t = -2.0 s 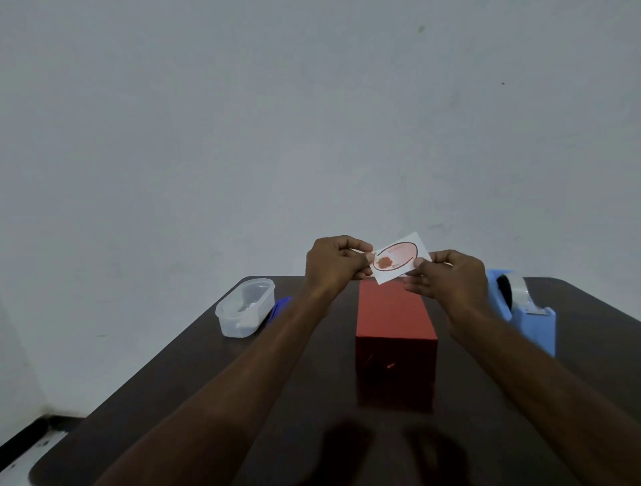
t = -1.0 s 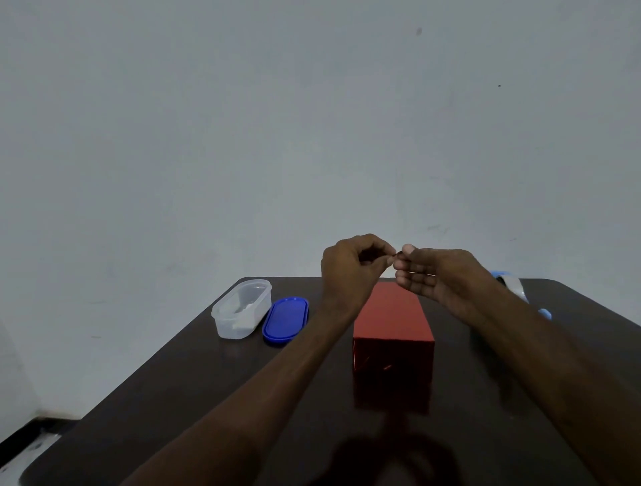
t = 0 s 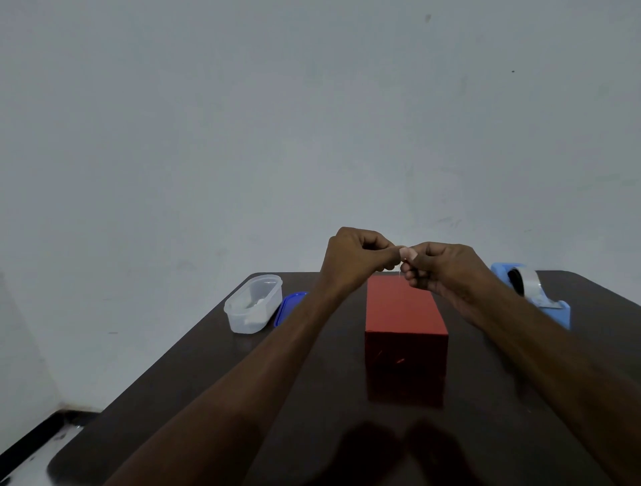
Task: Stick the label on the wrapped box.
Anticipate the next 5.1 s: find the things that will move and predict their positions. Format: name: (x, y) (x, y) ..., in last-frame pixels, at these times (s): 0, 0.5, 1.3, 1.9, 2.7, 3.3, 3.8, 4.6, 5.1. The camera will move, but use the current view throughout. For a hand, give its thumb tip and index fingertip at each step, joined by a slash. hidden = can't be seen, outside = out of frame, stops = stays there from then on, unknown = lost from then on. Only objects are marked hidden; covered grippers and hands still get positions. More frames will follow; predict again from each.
white label with red oval print: (402, 261) (405, 261) (400, 267) (402, 268) (401, 275) (403, 275) (399, 270) (391, 284) (400, 260)
white label backing paper: hidden hidden hidden hidden hidden hidden (375, 272) (340, 345) (340, 345)
left hand: (406, 248)/(394, 261) (406, 246)/(396, 264) (397, 252)/(397, 267) (395, 253)/(395, 265) (403, 260)/(397, 275) (400, 260)/(398, 275) (358, 270)/(356, 280) (368, 296)/(360, 285) (373, 251)/(372, 255)
right hand: (403, 252)/(402, 263) (404, 254)/(403, 269) (404, 253)/(399, 269) (405, 257)/(403, 271) (403, 265)/(401, 280) (405, 264)/(402, 275) (413, 269)/(416, 280) (404, 272)/(406, 279) (429, 248)/(436, 264)

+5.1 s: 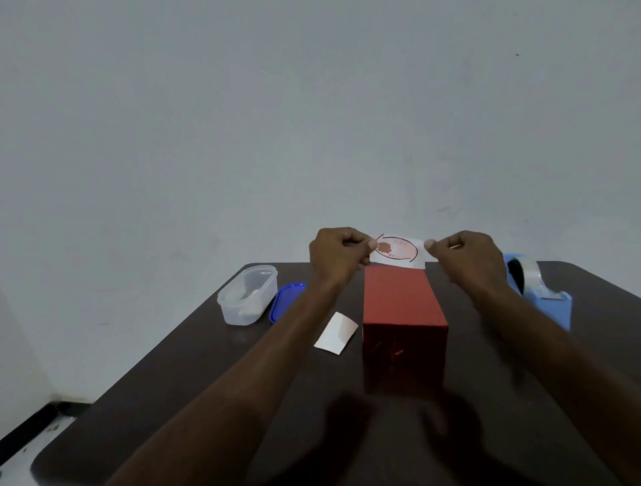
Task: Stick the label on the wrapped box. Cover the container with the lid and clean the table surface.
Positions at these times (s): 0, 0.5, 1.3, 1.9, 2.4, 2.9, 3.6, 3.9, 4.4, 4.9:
white label with red oval print: (400, 251) (396, 244) (394, 273) (399, 274) (391, 273) stops
clear plastic container: (247, 296) (247, 296) (247, 296) (247, 296) (247, 296) (247, 296) (247, 296) (247, 296) (247, 296) (245, 310)
blue oval lid: (285, 301) (285, 301) (285, 301) (285, 301) (285, 301) (254, 286) (198, 274) (210, 283) (232, 284) (239, 283)
left hand: (372, 242)/(371, 245) (376, 246)/(371, 247) (372, 273)/(367, 271) (390, 274)/(385, 275) (334, 269)/(327, 269) (296, 294)/(284, 289) (224, 273)/(228, 268) (222, 283)/(229, 289) (240, 275)/(246, 270) (233, 279)/(245, 267)
right hand: (429, 239)/(436, 255) (421, 246)/(421, 252) (417, 273)/(428, 275) (411, 274)/(402, 270) (404, 260)/(410, 262) (321, 287)/(323, 293) (255, 277)/(269, 275) (263, 285)/(268, 285) (262, 284)/(270, 277) (263, 281)/(272, 267)

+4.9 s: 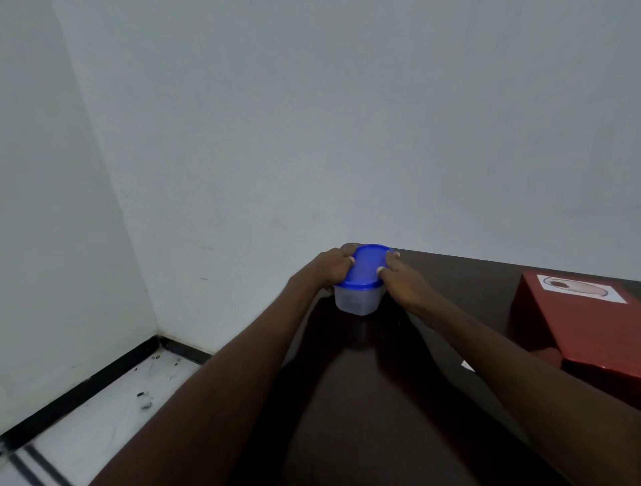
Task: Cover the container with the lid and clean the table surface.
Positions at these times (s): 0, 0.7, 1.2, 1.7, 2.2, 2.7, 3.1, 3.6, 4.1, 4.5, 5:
red wrapped box: (585, 331) (585, 331) (585, 331) (585, 331) (585, 331) (585, 331) (585, 331) (585, 331) (590, 340) (573, 307) (555, 281)
clear plastic container: (359, 298) (332, 279) (339, 274) stops
blue oval lid: (367, 267) (337, 252) stops
left hand: (348, 259)/(359, 248) (321, 246)/(329, 252) (357, 218)/(347, 238) outside outside outside outside outside (603, 321)/(586, 317) (577, 289)/(556, 296) (549, 238)/(537, 231)
right hand: (383, 267)/(391, 252) (353, 254)/(360, 243) (436, 245)/(453, 242) outside outside outside outside outside (638, 349)/(638, 348) (615, 311)/(616, 313) (585, 267)/(587, 262)

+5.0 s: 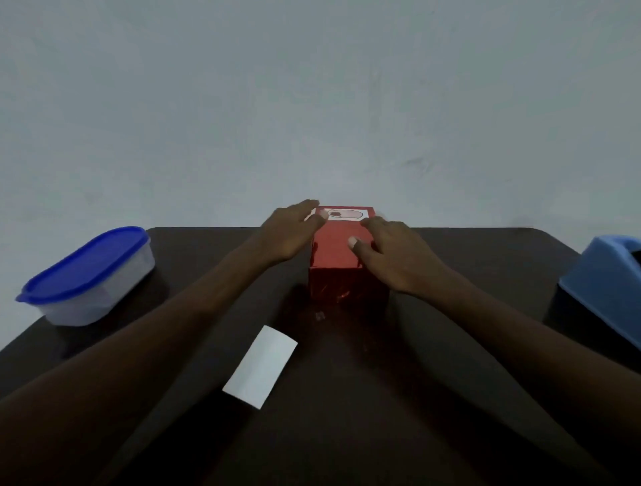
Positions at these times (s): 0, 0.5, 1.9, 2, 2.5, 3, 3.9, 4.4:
white label backing paper: (260, 367) (263, 351) outside outside hidden outside outside outside
left hand: (323, 210)/(321, 200) (266, 357)/(270, 332) outside outside unknown
right hand: (352, 237)/(361, 227) (277, 301)/(282, 291) outside outside unknown

